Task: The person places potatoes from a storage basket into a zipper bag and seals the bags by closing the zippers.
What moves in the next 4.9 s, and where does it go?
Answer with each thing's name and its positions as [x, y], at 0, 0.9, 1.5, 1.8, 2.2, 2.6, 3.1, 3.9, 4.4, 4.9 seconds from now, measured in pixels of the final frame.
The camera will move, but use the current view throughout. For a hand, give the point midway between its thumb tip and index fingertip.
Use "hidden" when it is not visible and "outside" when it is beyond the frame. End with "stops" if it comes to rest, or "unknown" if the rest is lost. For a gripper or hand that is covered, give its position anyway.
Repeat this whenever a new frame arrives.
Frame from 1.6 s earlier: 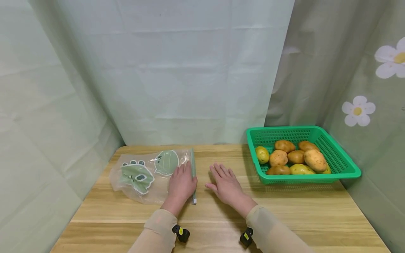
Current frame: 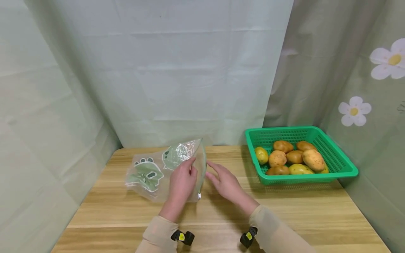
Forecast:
clear zipper bag with green cartoon print: [167, 171] [176, 167] [182, 165] [187, 161] [184, 165] stops
left hand: [187, 163] [193, 158] [188, 153] [186, 151] [190, 152] stops
right hand: [200, 167] [205, 166] [211, 166] [215, 165] [214, 165] [216, 163] [227, 160] [254, 149] stops

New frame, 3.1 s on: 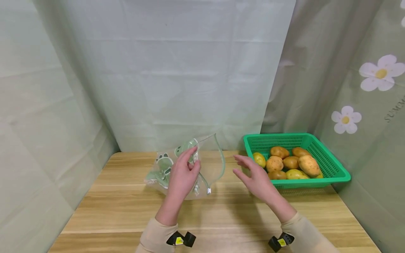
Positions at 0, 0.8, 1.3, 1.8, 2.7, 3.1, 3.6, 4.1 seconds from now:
right hand: [227, 164] [253, 154] [255, 155] [252, 156] [251, 159] stops

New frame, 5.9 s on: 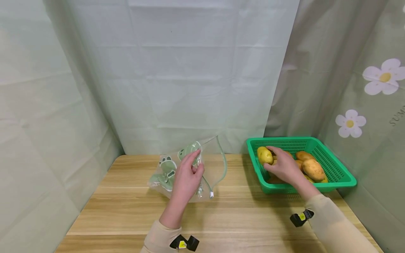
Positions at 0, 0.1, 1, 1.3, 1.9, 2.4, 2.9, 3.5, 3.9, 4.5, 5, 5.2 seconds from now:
small yellow potato: [265, 155] [264, 155] [254, 153] [242, 157] [224, 164] [218, 167] [214, 173] hidden hidden hidden hidden hidden
right hand: [259, 155] [259, 155] [248, 154] [236, 158] [218, 164] [210, 167] [208, 168] [218, 166] [239, 160] [257, 157] [265, 158] [267, 159]

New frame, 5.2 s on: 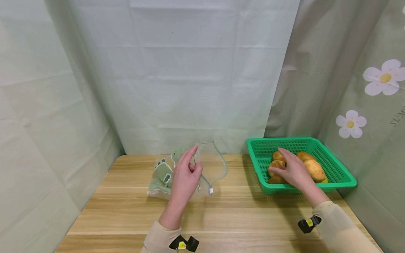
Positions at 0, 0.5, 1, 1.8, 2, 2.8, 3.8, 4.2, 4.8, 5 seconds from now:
round light tan potato: [277, 169] [277, 169] [277, 169] [276, 168] [276, 168] [275, 165] [271, 153] [263, 149] [249, 149] [244, 150]
right hand: [267, 159] [269, 161] [269, 163] [268, 167] [269, 170] [269, 164] [264, 151] [257, 147] [243, 146] [238, 147]

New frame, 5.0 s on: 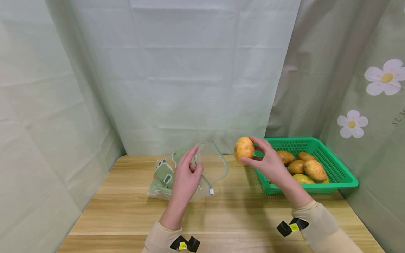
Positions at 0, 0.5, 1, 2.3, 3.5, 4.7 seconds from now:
round light tan potato: [244, 150] [227, 157] [216, 163] hidden hidden hidden
right hand: [239, 148] [221, 155] [210, 160] [223, 161] [262, 159] [276, 166]

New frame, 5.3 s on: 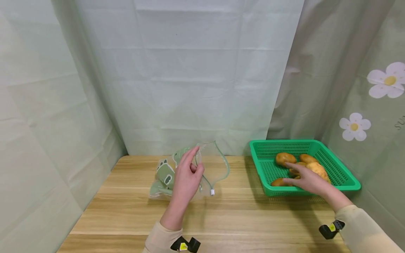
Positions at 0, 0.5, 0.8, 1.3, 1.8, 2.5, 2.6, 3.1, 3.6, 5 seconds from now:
oblong brown potato: [282, 183] [282, 183] [282, 183] [282, 183] [282, 182] [281, 170] [281, 167] [276, 157] [265, 154] [221, 159]
right hand: [277, 173] [277, 178] [277, 180] [276, 182] [276, 183] [275, 168] [274, 165] [270, 156] [260, 153] [213, 158]

